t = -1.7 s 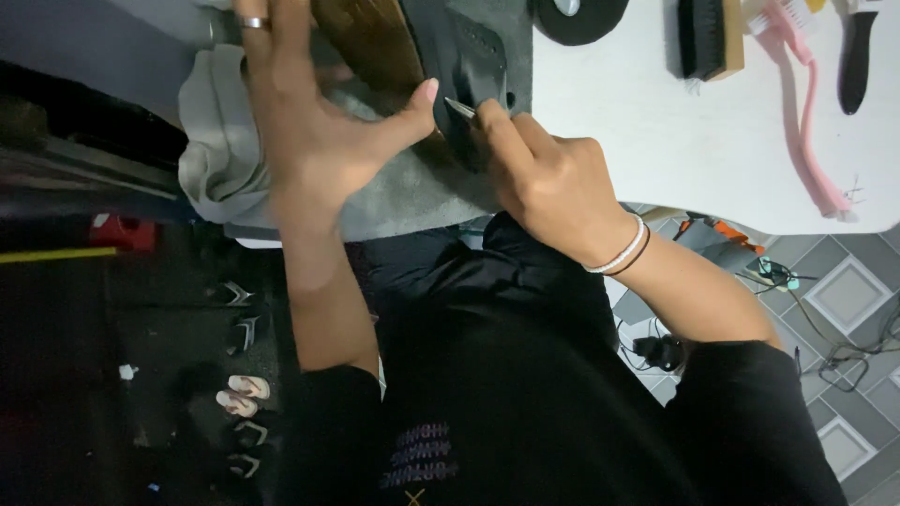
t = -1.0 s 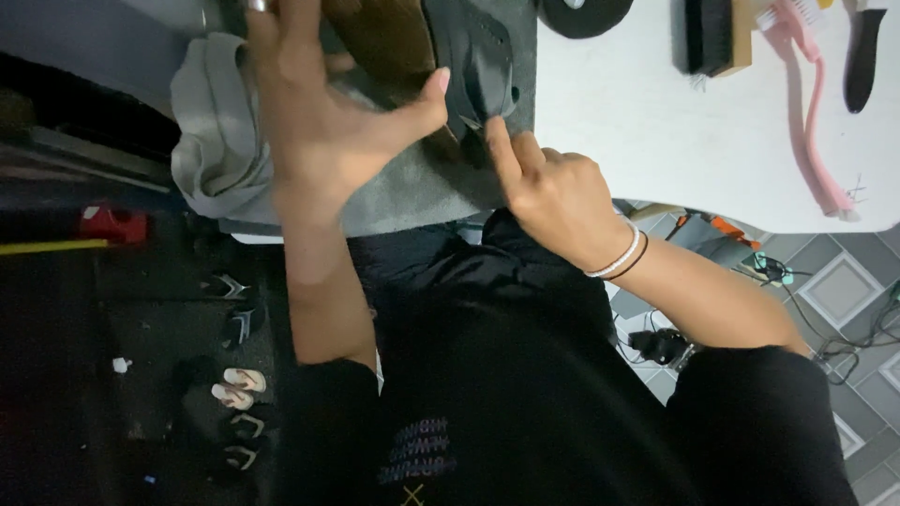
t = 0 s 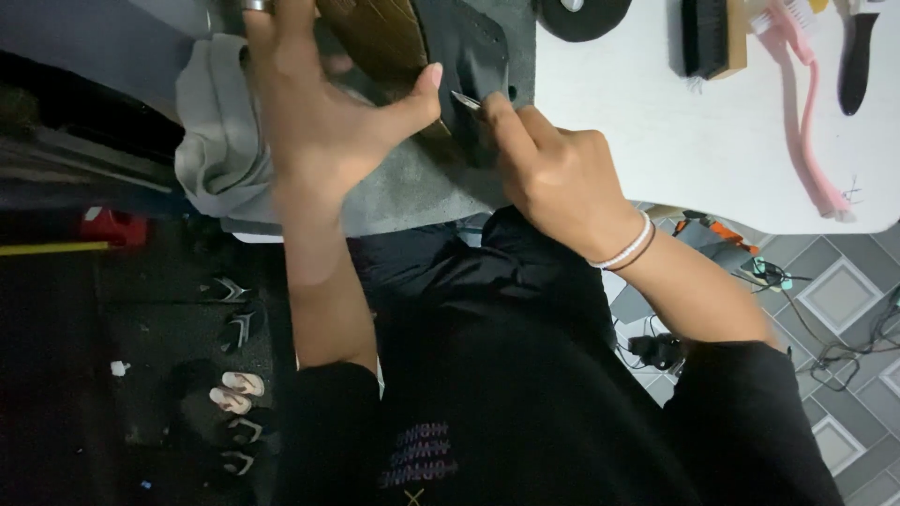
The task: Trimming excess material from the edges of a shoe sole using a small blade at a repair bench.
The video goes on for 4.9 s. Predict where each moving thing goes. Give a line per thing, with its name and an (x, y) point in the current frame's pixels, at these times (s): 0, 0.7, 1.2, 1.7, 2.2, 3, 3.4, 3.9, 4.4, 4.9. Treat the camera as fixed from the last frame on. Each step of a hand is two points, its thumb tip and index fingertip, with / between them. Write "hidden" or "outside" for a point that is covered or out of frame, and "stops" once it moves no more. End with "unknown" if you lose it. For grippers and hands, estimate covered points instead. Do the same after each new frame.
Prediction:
small black-handled thread snips: (482, 110) (503, 157) (478, 120) (503, 160) (493, 148) (503, 160) (495, 146) (499, 172) (481, 143) (479, 149)
left hand: (433, 78)/outside (427, 75)/outside (438, 82)/outside (432, 80)/outside (435, 83)/outside (435, 88)/outside (432, 97)/outside (428, 106)/outside (437, 105)/outside (422, 100)/outside
right hand: (515, 138)/(492, 103) (539, 182)/(507, 145) (518, 144)/(484, 116) (541, 183)/(510, 150) (526, 180)/(500, 138) (529, 197)/(510, 154) (515, 171)/(507, 135) (516, 202)/(507, 162) (503, 160)/(489, 136) (503, 187)/(489, 140)

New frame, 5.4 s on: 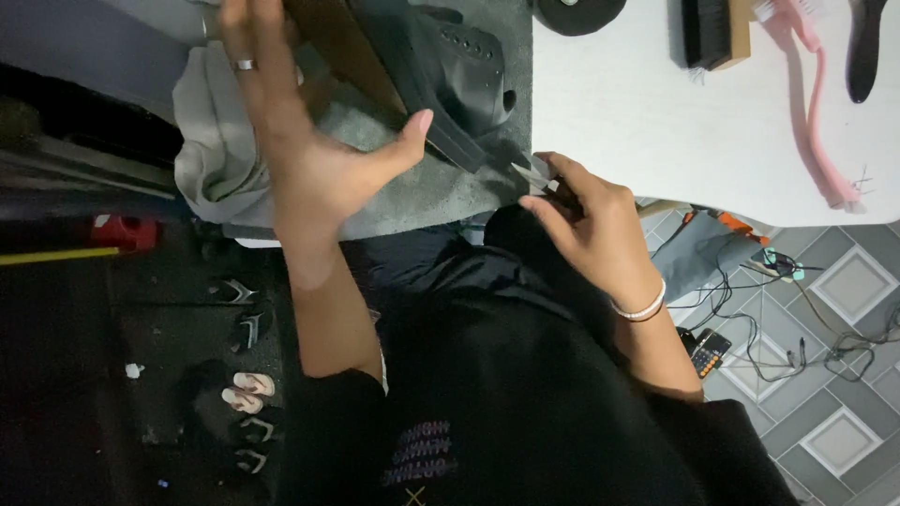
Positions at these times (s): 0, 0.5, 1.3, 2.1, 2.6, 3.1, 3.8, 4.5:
black shoe with brown sole: (405, 56) (379, 78) (361, 105) (346, 144) (358, 146) (262, 242) (262, 198) outside
small black-handled thread snips: (551, 190) (588, 128) (499, 190) (497, 203) (506, 204) (428, 183) (402, 130) outside
left hand: (428, 107)/(270, 12) (426, 145)/(233, 30) (276, 101)/(235, 59) (349, 147)/(288, 87) (357, 134)/(291, 81) (179, 227)/(151, 171) (205, 180)/(189, 136) outside
right hand: (524, 204)/(542, 161) (564, 128)/(571, 109) (481, 193)/(489, 153) (487, 207)/(490, 195) (497, 206)/(501, 195) (426, 194)/(425, 181) (395, 146)/(366, 102) outside

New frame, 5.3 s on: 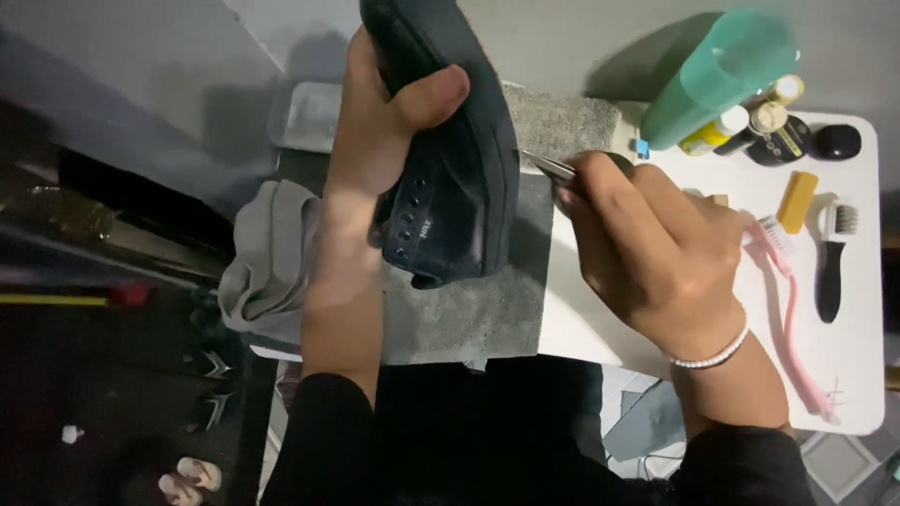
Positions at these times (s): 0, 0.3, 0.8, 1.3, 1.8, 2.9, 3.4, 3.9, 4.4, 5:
black shoe with brown sole: (453, 141) (467, 142) (470, 138) (461, 136) (422, 133) (387, 130) (464, 138) (470, 136) (411, 132) (385, 120)
small black-handled thread snips: (565, 174) (573, 161) (567, 153) (555, 156) (510, 180) (509, 219) (570, 159) (562, 160) (499, 189) (503, 217)
left hand: (460, 85)/(438, 29) (483, 94)/(453, 33) (493, 100)/(458, 19) (494, 93)/(444, 19) (382, 51)/(355, 9) (288, 50)/(306, 26) (494, 87)/(451, 33) (498, 85)/(459, 21) (360, 41)/(341, 40) (293, 17)/outside
right hand: (580, 178)/(588, 170) (583, 172)/(595, 154) (574, 163)/(589, 146) (564, 163)/(576, 146) (536, 196)/(527, 172) (532, 232)/(525, 204) (575, 169)/(593, 156) (570, 170)/(580, 153) (523, 199)/(517, 180) (519, 241)/(513, 210)

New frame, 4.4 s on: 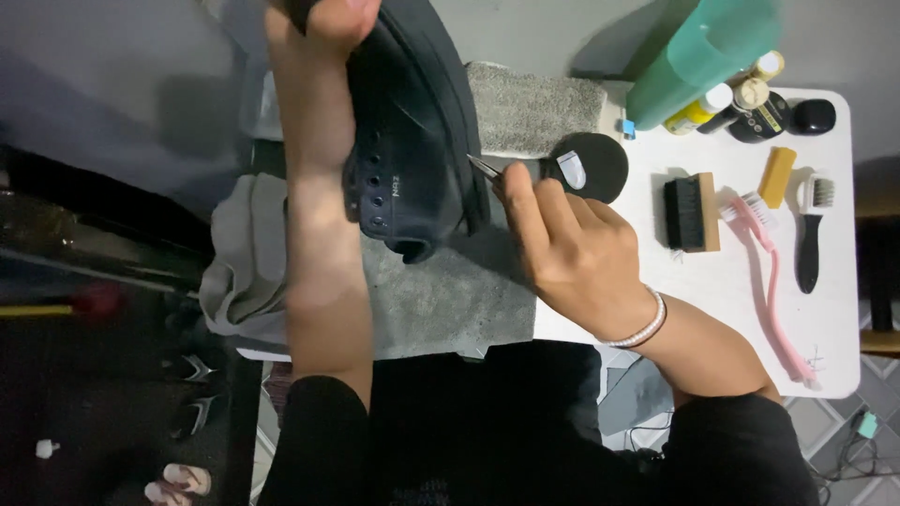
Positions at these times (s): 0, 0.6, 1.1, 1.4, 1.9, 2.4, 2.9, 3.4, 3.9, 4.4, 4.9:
black shoe with brown sole: (408, 119) (376, 108) (464, 181) (457, 187) (442, 194) (456, 187) (458, 179) (454, 182) (443, 193) (458, 186) (470, 184)
small black-handled thread snips: (499, 177) (501, 206) (580, 301) (562, 291) (538, 260) (549, 227) (517, 211) (516, 203) (523, 247) (518, 241) (549, 253)
left hand: (353, 20)/(329, 20) outside (443, 120)/(435, 67) (454, 142)/(444, 87) (425, 155)/(430, 98) (437, 145)/(419, 84) (442, 143)/(436, 98) (444, 148)/(441, 115) (428, 135)/(421, 90) (452, 151)/(451, 102) (466, 153)/(462, 85)
right hand: (525, 187)/(519, 168) (518, 230)/(511, 199) (559, 307)/(580, 276) (547, 303)/(566, 274) (535, 276)/(547, 251) (549, 245)/(553, 222) (527, 218)/(529, 214) (554, 229)/(532, 196) (548, 265)/(539, 229) (536, 264)/(532, 238) (538, 267)/(553, 253)

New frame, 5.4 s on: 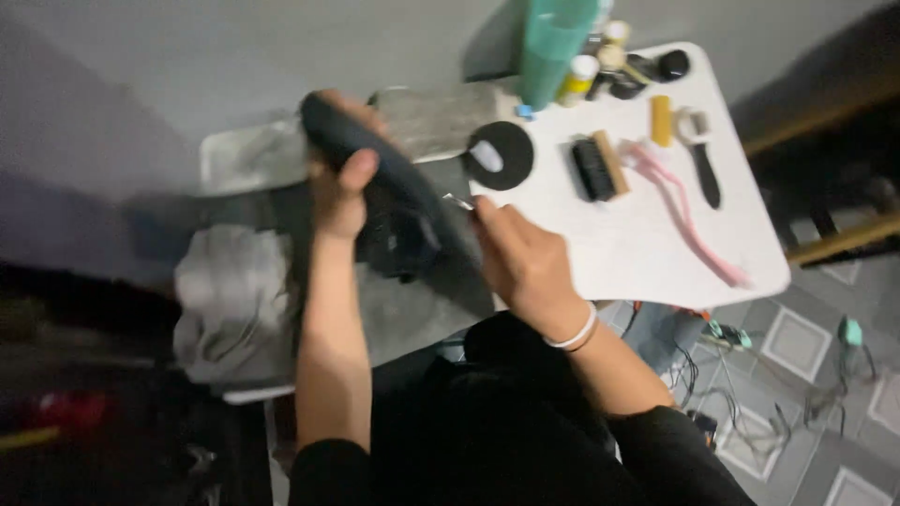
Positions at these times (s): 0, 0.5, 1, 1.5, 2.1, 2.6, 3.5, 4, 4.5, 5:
small black-handled thread snips: (472, 208) (439, 182) (443, 185) (457, 221) (471, 255) (451, 195) (449, 214) (471, 252) (475, 258) (490, 272)
left hand: (369, 158)/(340, 104) (377, 152)/(359, 123) (381, 150)/(348, 103) (359, 149)/(338, 111) (359, 153)/(343, 114) (361, 148)/(335, 104) (351, 148)/(331, 113) (358, 154)/(332, 115) (361, 154)/(343, 122) (369, 152)/(342, 114)
right hand: (481, 224)/(476, 202) (460, 193)/(443, 180) (455, 198)/(447, 184) (471, 233)/(459, 218) (490, 275)/(475, 248) (460, 212)/(454, 188) (473, 231)/(455, 211) (493, 268)/(474, 246) (477, 274)/(474, 254) (478, 279)/(486, 254)

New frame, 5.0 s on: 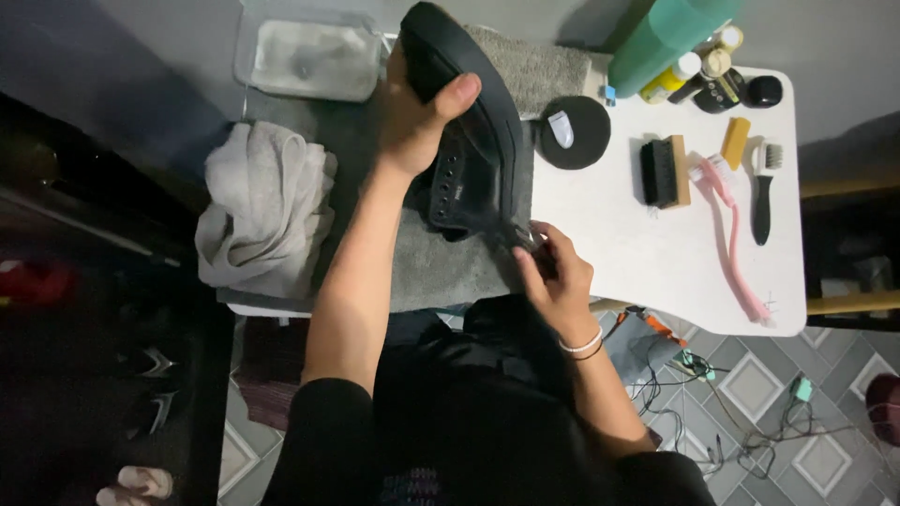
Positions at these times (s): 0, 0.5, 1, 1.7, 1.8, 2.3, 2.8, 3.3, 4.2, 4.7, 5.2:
small black-handled thread snips: (536, 249) (560, 225) (545, 223) (542, 225) (547, 217) (536, 217) (540, 227) (559, 165) (538, 137) (533, 176) (527, 219)
left hand: (468, 87)/(445, 38) (473, 92)/(455, 45) (477, 94)/(439, 27) (479, 94)/(434, 19) (478, 91)/(440, 24) (482, 90)/(455, 46) (481, 93)/(446, 30) (484, 94)/(457, 47) (480, 89)/(452, 53) (472, 82)/(442, 31) (466, 84)/(437, 27)
right hand: (521, 253)/(537, 230) (568, 228)/(550, 196) (540, 235)/(531, 219) (539, 236)/(529, 219) (541, 231)/(528, 214) (529, 224)/(524, 219) (534, 235)/(529, 226) (553, 179)/(558, 163) (560, 159)/(565, 176) (540, 193)/(550, 211) (553, 245)/(541, 246)

